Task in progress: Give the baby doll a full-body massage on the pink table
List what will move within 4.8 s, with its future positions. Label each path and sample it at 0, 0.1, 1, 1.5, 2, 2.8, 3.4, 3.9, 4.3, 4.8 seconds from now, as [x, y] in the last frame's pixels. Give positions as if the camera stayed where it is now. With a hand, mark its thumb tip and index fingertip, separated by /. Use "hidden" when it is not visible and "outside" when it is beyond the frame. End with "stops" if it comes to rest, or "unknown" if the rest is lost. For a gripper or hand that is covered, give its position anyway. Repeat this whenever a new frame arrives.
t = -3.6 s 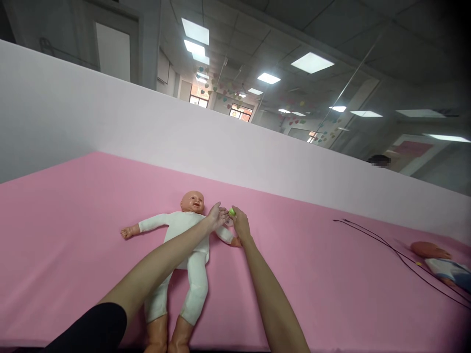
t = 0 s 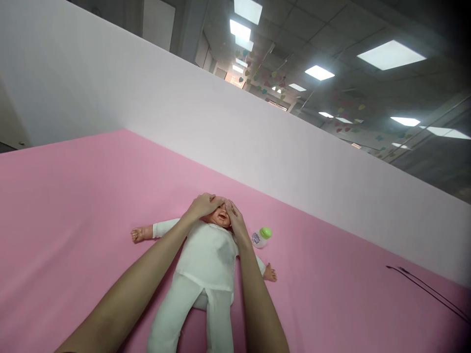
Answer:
left hand: [223, 199]/[220, 205] [224, 203]/[218, 201] [221, 200]/[218, 203] [221, 198]/[217, 205] [218, 226]/[223, 199] [212, 223]/[220, 203] [213, 223]/[220, 205] [207, 231]/[204, 214] [163, 234]/[162, 228] [165, 212]/[162, 209]
right hand: [228, 204]/[223, 200] [227, 205]/[223, 200] [229, 204]/[226, 200] [228, 204]/[225, 199] [219, 226]/[228, 198] [225, 225]/[228, 201] [224, 228]/[229, 201] [230, 239]/[227, 241] [269, 269]/[264, 271] [266, 267]/[268, 279]

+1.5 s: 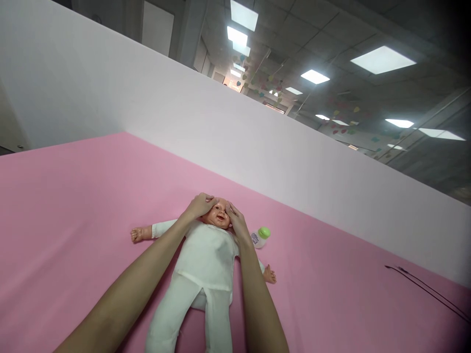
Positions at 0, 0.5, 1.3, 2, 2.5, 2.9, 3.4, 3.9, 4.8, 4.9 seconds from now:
left hand: [219, 199]/[216, 206] [217, 227]/[222, 200] [211, 223]/[219, 204] [211, 224]/[219, 206] [206, 232]/[203, 215] [161, 235]/[160, 230] [164, 213]/[161, 210] [184, 230]/[184, 225] [168, 210]/[165, 211] [176, 219]/[174, 217]
right hand: [226, 205]/[224, 200] [218, 227]/[226, 199] [224, 226]/[227, 202] [223, 229]/[228, 202] [229, 240]/[226, 242] [268, 270]/[263, 272] [265, 268]/[267, 280] [267, 259]/[264, 252] [270, 257]/[270, 251] [258, 261]/[260, 253]

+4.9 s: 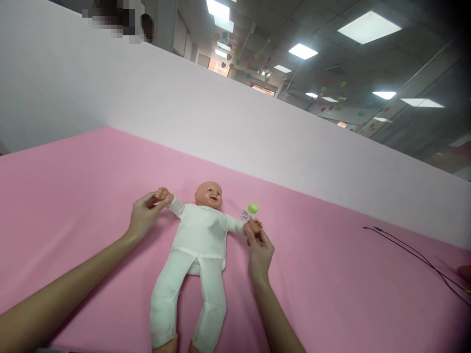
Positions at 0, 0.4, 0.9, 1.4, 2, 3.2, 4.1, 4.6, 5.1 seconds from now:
left hand: [169, 202]/[167, 200] [189, 236]/[194, 231] [162, 197]/[159, 197] [183, 229]/[187, 224] [182, 228]/[186, 223] [185, 236]/[193, 232] [185, 238]/[196, 235] [159, 197]/[150, 184] [146, 201]/[142, 201]
right hand: [246, 229]/[248, 223] [215, 247]/[209, 241] [253, 229]/[254, 225] [223, 246]/[222, 239] [227, 244]/[226, 237] [217, 249]/[213, 242] [215, 253]/[207, 246] [261, 226]/[258, 229] [258, 232]/[259, 245]

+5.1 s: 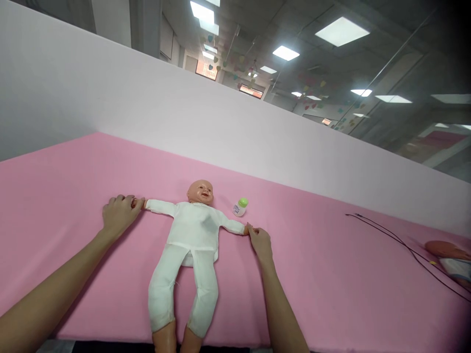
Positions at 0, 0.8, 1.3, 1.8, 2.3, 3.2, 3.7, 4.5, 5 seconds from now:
left hand: [140, 201]/[136, 202] [229, 191]/[238, 201] [228, 185]/[240, 190] [204, 196]/[219, 190] [200, 207]/[214, 199] [173, 215]/[168, 203] [179, 221]/[174, 207] [152, 199]/[148, 195] [165, 238]/[169, 241]
right hand: [248, 224]/[249, 236] [245, 212]/[242, 199] unknown

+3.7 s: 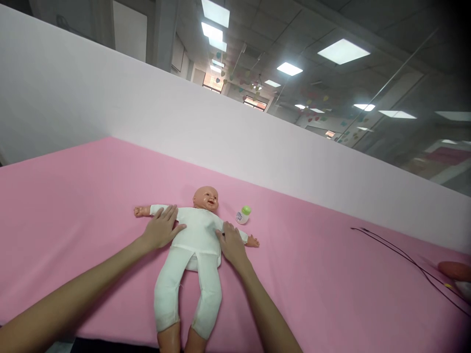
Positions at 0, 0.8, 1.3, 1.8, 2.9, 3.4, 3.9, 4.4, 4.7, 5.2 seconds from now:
left hand: [184, 224]/[179, 210] [160, 201]/[156, 197] [171, 240]/[175, 242] [191, 191]/[186, 195] [191, 188]/[187, 198] [180, 214]/[182, 213] [181, 211]/[184, 209] [186, 191]/[181, 199] [163, 245]/[171, 241] [190, 190]/[183, 201]
right hand: [216, 230]/[222, 223] [251, 229]/[251, 229] [231, 258]/[225, 255] [223, 201]/[223, 207] [226, 202]/[223, 207] [230, 221]/[226, 219] [229, 219]/[227, 214] [227, 205]/[224, 211] [229, 261]/[223, 252] [223, 205]/[220, 211]

